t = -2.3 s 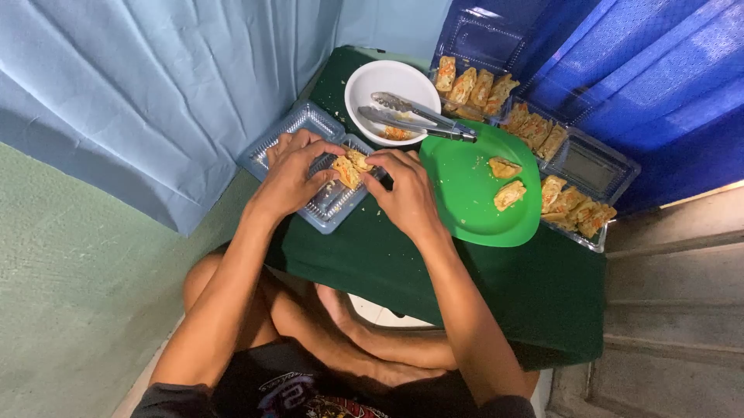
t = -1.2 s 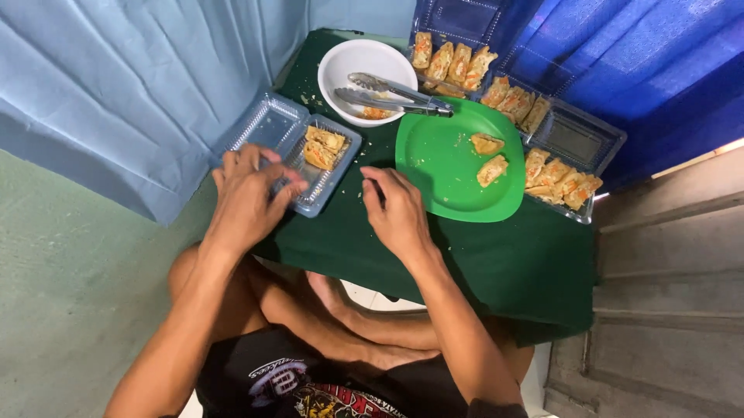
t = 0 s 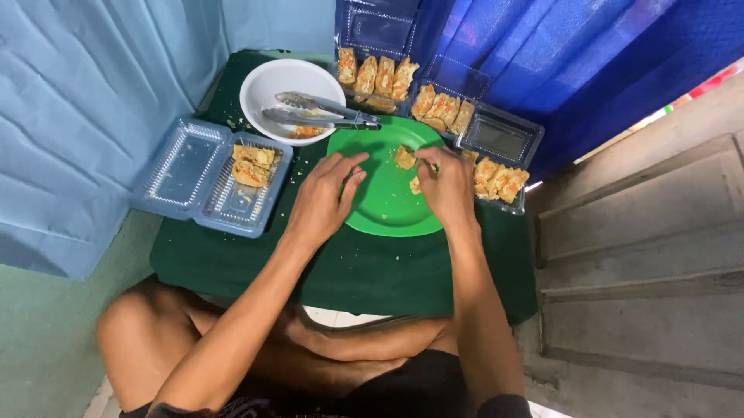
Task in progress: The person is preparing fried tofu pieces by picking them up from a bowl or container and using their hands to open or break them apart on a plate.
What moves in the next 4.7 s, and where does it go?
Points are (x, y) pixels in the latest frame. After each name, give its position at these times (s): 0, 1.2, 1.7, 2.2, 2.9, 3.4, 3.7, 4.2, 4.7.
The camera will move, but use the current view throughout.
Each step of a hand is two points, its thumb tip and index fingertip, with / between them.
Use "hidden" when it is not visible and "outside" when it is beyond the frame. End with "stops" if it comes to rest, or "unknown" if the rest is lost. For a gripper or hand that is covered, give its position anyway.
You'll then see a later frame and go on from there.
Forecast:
metal tongs: (323, 113) (323, 113) (323, 113) (323, 113) (323, 113) (319, 113) (311, 101) (344, 109) (348, 110)
oblong fried tofu piece: (416, 185) (420, 178) (405, 173) (397, 173) (361, 167) (248, 71) (268, 84) (264, 79) (269, 82)
short fried tofu piece: (405, 157) (374, 172) (367, 171) (375, 179) (372, 180) stops
left hand: (362, 175)/(370, 159) (365, 174)/(369, 162) (355, 168)/(357, 156) (385, 195)/(390, 160) (358, 178)/(360, 148) (252, 81)/(240, 78) (279, 89)/(272, 97) (269, 95)/(257, 78) (273, 95)/(261, 85)
right hand: (419, 166)/(414, 158) (440, 172)/(426, 158) (413, 169)/(408, 158) (408, 173)/(406, 155) (381, 162)/(381, 141) (351, 127)/(362, 107) (317, 108)/(331, 85) (360, 112)/(377, 97) (376, 96)/(405, 83)

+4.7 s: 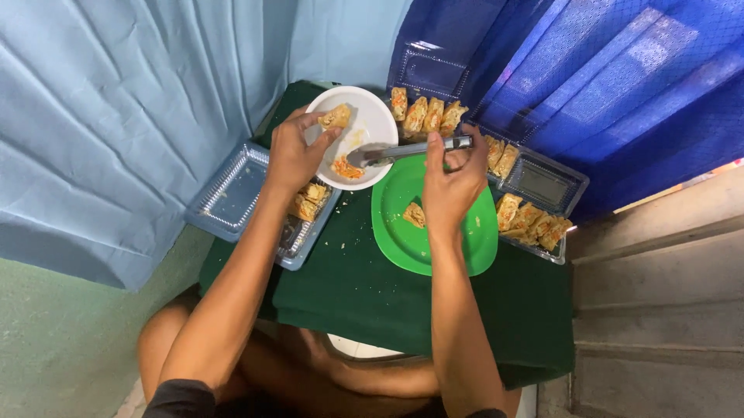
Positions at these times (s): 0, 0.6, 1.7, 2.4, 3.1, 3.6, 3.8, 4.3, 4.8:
metal tongs: (407, 150) (406, 142) (399, 131) (393, 134) (411, 132) (401, 124) (397, 124) (404, 127) (404, 129)
white bowl: (350, 137) (348, 134) (339, 126) (338, 122) (336, 122) (346, 128) (346, 128) (345, 127) (339, 119)
oblong fried tofu piece: (336, 117) (332, 112) (323, 99) (324, 102) (329, 113) (332, 121) stops
left hand: (336, 129)/(325, 118) (337, 125)/(328, 117) (328, 112)/(318, 101) (326, 114)/(315, 101) (332, 126)/(322, 108) (338, 130)/(332, 113) (339, 129)/(332, 115) (337, 132)/(332, 115) (338, 136)/(333, 117)
right hand: (437, 139)/(466, 131) (409, 138)/(424, 130) (409, 133)/(425, 121) (398, 126)/(413, 121) (431, 128)/(441, 121) (427, 132)/(442, 129) (418, 127)/(436, 122) (426, 131)/(440, 124) (427, 132)/(439, 122)

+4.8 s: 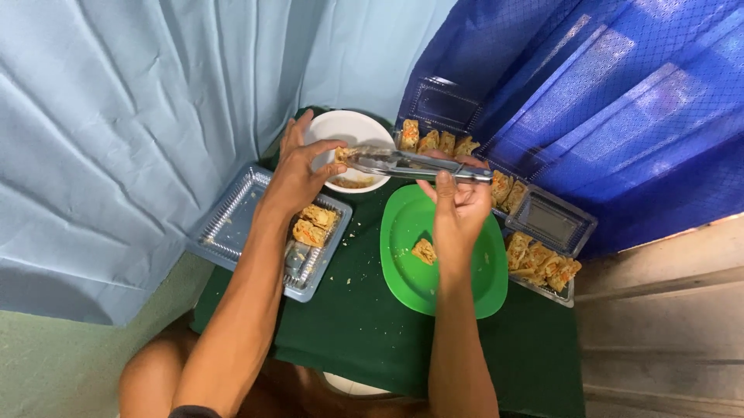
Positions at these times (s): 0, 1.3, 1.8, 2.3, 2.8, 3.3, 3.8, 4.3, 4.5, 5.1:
metal tongs: (418, 166) (427, 175) (416, 170) (442, 178) (432, 182) (437, 171) (424, 168) (435, 168) (431, 170) (425, 174)
white bowl: (350, 150) (360, 160) (366, 165) (367, 164) (366, 164) (355, 152) stops
left hand: (347, 167)/(344, 147) (341, 160)/(332, 138) (350, 170)/(343, 144) (344, 169)/(338, 145) (344, 169)/(338, 146) (343, 168)/(338, 148) (346, 167)/(346, 142) (345, 172)/(346, 145) stops
right hand: (443, 172)/(456, 161) (445, 174)/(458, 165) (433, 172)/(449, 166) (453, 173)/(469, 167) (446, 180)/(461, 169) (468, 176)/(477, 170) (458, 183)/(469, 175) (468, 183)/(482, 174) (462, 184)/(474, 176) (451, 183)/(465, 174)

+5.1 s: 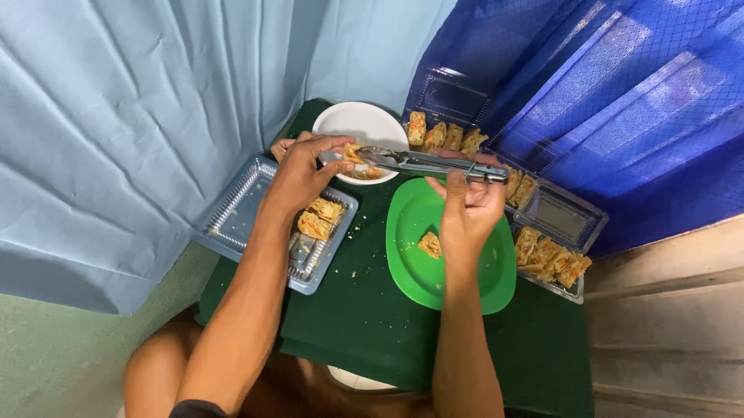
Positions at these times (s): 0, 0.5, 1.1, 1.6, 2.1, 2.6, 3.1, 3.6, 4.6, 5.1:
metal tongs: (431, 165) (441, 163) (431, 168) (447, 159) (434, 160) (446, 168) (448, 164) (426, 160) (437, 167) (426, 166)
white bowl: (360, 142) (360, 142) (368, 148) (373, 152) stops
oblong fried tofu piece: (352, 153) (342, 135) (344, 141) (353, 147) (352, 150) (354, 149) (353, 149) stops
left hand: (354, 167)/(355, 137) (337, 146)/(330, 128) (341, 152)/(331, 132) (350, 158)/(344, 135) (351, 159)/(347, 137) stops
right hand: (458, 174)/(472, 165) (461, 163)/(481, 158) (442, 163)/(462, 155) (482, 165)/(492, 160) (466, 176)/(480, 172) (460, 163)/(474, 163) (465, 161)/(488, 153) (453, 165)/(470, 155) (454, 170)/(472, 159) (442, 170)/(463, 161)

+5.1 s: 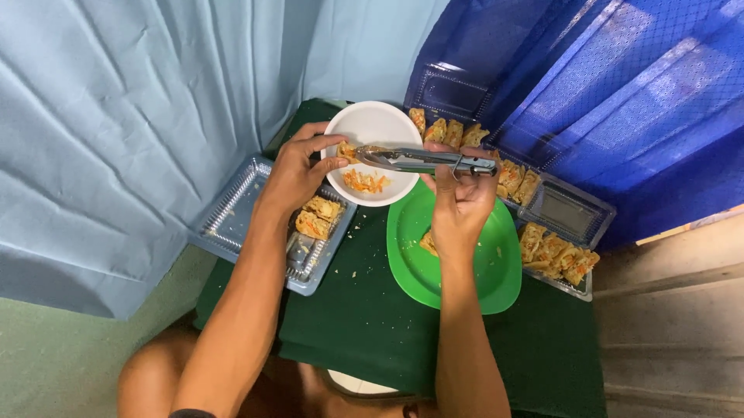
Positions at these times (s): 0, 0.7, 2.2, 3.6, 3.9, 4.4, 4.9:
metal tongs: (424, 160) (439, 165) (414, 165) (445, 148) (438, 152) (426, 157) (436, 155)
right hand: (441, 164)/(463, 153) (449, 160)/(469, 152) (423, 159)/(448, 155) (483, 159)/(504, 153) (466, 157)/(490, 150) (447, 161)/(473, 153) (463, 160)/(487, 152)

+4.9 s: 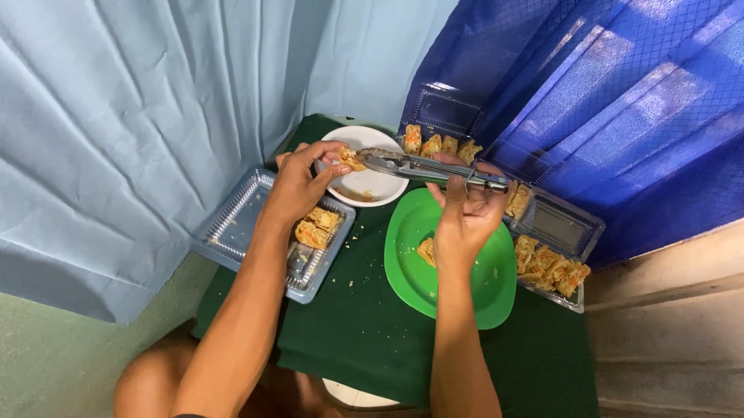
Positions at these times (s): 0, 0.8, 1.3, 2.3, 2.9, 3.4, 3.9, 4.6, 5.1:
metal tongs: (430, 170) (441, 170) (447, 172) (424, 181) (427, 180) (431, 178) (428, 180) (407, 184) (418, 184)
right hand: (455, 175)/(477, 167) (474, 175)/(495, 169) (474, 171)/(499, 170) (437, 175)/(463, 162) (444, 176)/(467, 165) (447, 174)/(481, 161) (444, 177)/(461, 171) (406, 181)/(426, 173) (422, 177)/(443, 171)

